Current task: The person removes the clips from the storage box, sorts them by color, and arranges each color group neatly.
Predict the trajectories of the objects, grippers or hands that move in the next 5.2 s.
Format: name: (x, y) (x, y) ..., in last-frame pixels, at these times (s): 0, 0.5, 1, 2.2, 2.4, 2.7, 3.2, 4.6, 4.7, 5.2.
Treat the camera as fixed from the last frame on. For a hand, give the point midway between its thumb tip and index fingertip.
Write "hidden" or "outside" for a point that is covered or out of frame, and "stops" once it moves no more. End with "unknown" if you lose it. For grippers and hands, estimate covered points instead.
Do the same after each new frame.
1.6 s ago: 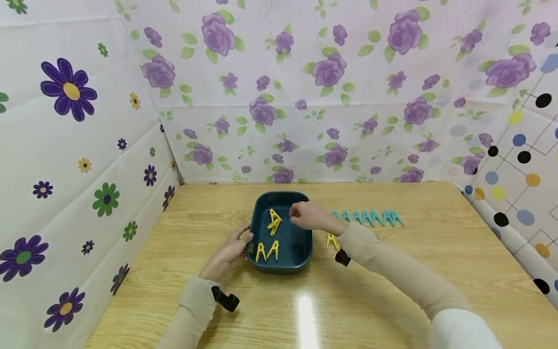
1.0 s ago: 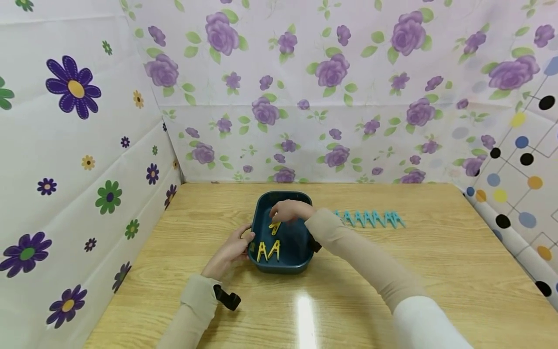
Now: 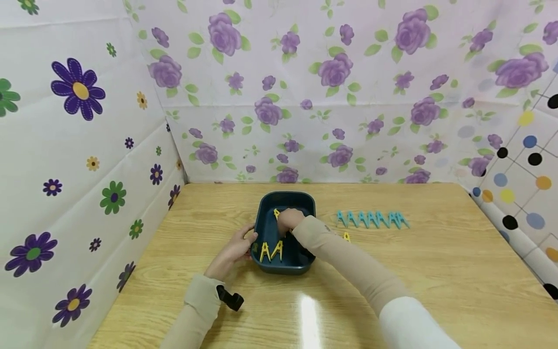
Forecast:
yellow clothespin: hidden hidden hidden (278, 217) (281, 213) (291, 207) (325, 213) (358, 240) stops
right hand: (282, 233) (283, 233) (284, 234) (280, 223) (285, 219) (291, 212) (324, 217) (357, 242) stops

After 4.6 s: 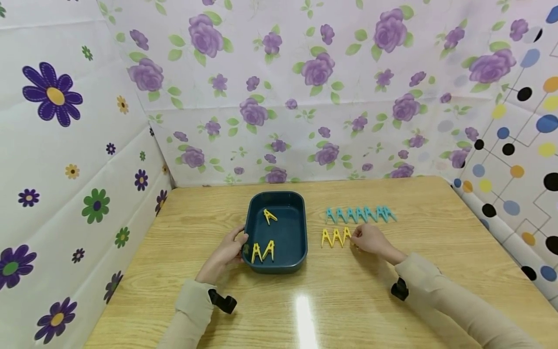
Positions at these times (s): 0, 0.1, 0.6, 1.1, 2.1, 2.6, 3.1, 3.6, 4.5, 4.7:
right hand: (347, 238) (347, 238) (347, 235) (345, 229) (334, 223) (322, 220) (317, 220) (307, 218) (280, 232) (277, 237)

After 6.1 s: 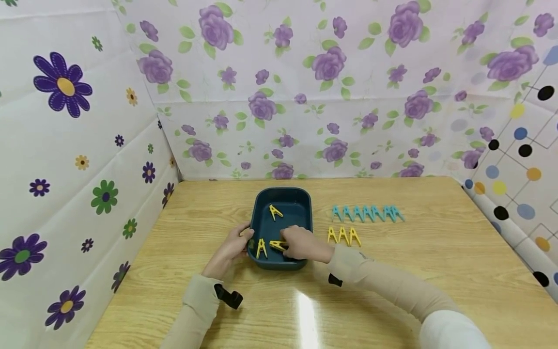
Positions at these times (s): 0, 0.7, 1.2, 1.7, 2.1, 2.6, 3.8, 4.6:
yellow clothespin: (278, 245) (282, 234) (292, 228) (304, 221) (311, 218) (319, 217) (336, 220) (347, 225)
right hand: (280, 248) (282, 237) (292, 230) (302, 224) (308, 221) (316, 221) (333, 223) (344, 228)

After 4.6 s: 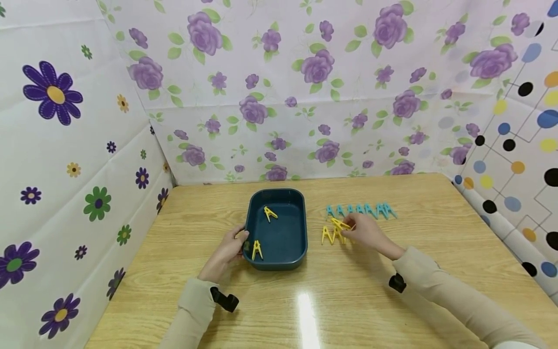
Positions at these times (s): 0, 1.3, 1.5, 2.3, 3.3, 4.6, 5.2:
yellow clothespin: (340, 224) (359, 231) stops
right hand: (337, 227) (355, 236) (357, 236) (353, 227) (340, 222) (306, 218) (281, 232)

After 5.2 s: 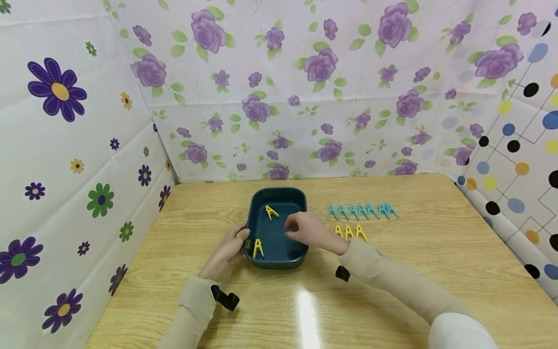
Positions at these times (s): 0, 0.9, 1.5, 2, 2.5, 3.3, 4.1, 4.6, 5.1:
yellow clothespin: (258, 247) (257, 246) (264, 250) (273, 230) (298, 206) (344, 213) (370, 224) (374, 230) (370, 231)
right hand: (283, 231) (253, 252) (270, 250) (277, 232) (300, 209) (342, 220) (367, 230) (372, 237) (371, 238)

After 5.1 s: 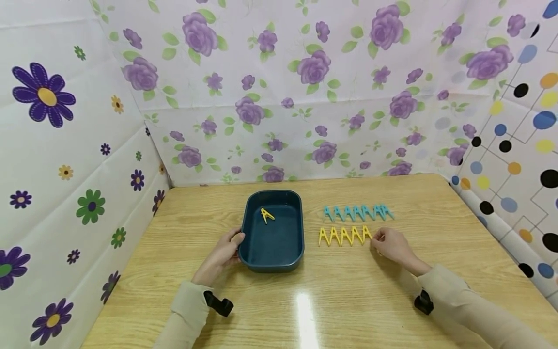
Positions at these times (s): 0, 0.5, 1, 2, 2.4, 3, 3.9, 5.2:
right hand: (367, 240) (366, 237) (366, 230) (359, 227) (343, 223) (314, 216) (273, 200) (265, 218)

